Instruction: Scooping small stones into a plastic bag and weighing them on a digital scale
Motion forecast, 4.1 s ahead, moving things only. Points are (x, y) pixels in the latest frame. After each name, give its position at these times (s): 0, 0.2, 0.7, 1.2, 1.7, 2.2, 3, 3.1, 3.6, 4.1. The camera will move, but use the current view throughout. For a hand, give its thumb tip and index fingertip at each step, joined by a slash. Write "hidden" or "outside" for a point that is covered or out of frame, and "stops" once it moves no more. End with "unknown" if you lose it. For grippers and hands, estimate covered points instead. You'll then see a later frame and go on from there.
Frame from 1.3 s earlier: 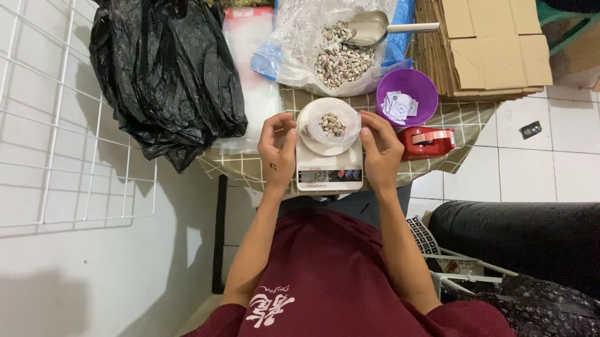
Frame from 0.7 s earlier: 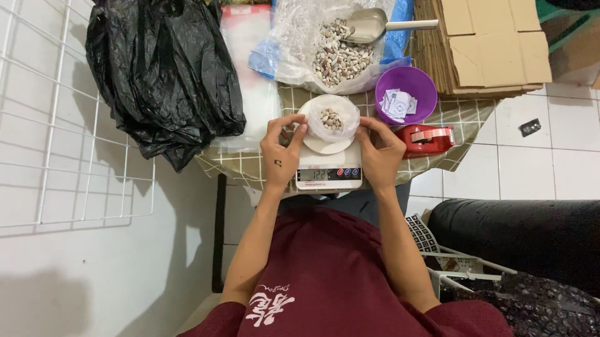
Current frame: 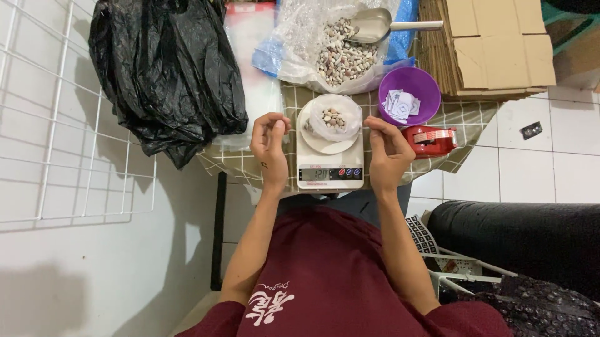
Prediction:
small clear plastic bag of stones: (334, 119) (334, 119) (334, 119) (334, 119) (334, 119) (333, 122) (334, 130) (337, 130) (343, 166) (335, 169)
left hand: (281, 120)/(283, 115) (288, 125)/(290, 120) (278, 109)/(283, 99) (279, 109)/(280, 99) (301, 120)/(296, 98) (342, 145)/(319, 84) (341, 135)/(340, 132) (342, 138)/(340, 139) (341, 166)/(327, 176) (340, 169)/(325, 180)
right hand: (373, 128)/(369, 123) (385, 127)/(381, 121) (425, 22)/outside (424, 26)/(423, 23) (403, 61)/(405, 40) (345, 150)/(334, 111) (345, 147)/(346, 117) (343, 160)/(348, 115) (336, 156)/(334, 137) (344, 139)/(348, 123)

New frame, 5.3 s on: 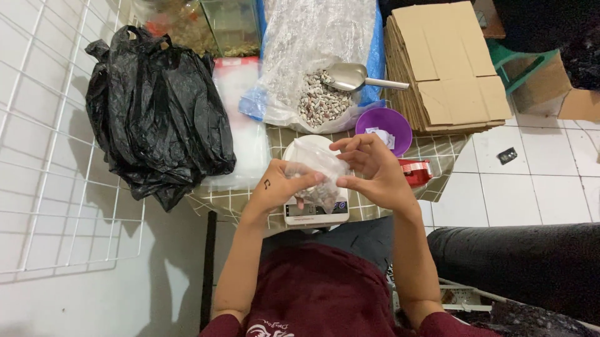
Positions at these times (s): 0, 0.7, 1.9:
small clear plastic bag of stones: (317, 182) (321, 189) (330, 202)
left hand: (323, 179)/(322, 180) (325, 191)/(324, 186) (336, 204)/(330, 207)
right hand: (336, 183)/(348, 148) (354, 157)/(354, 152) (325, 184)/(322, 162)

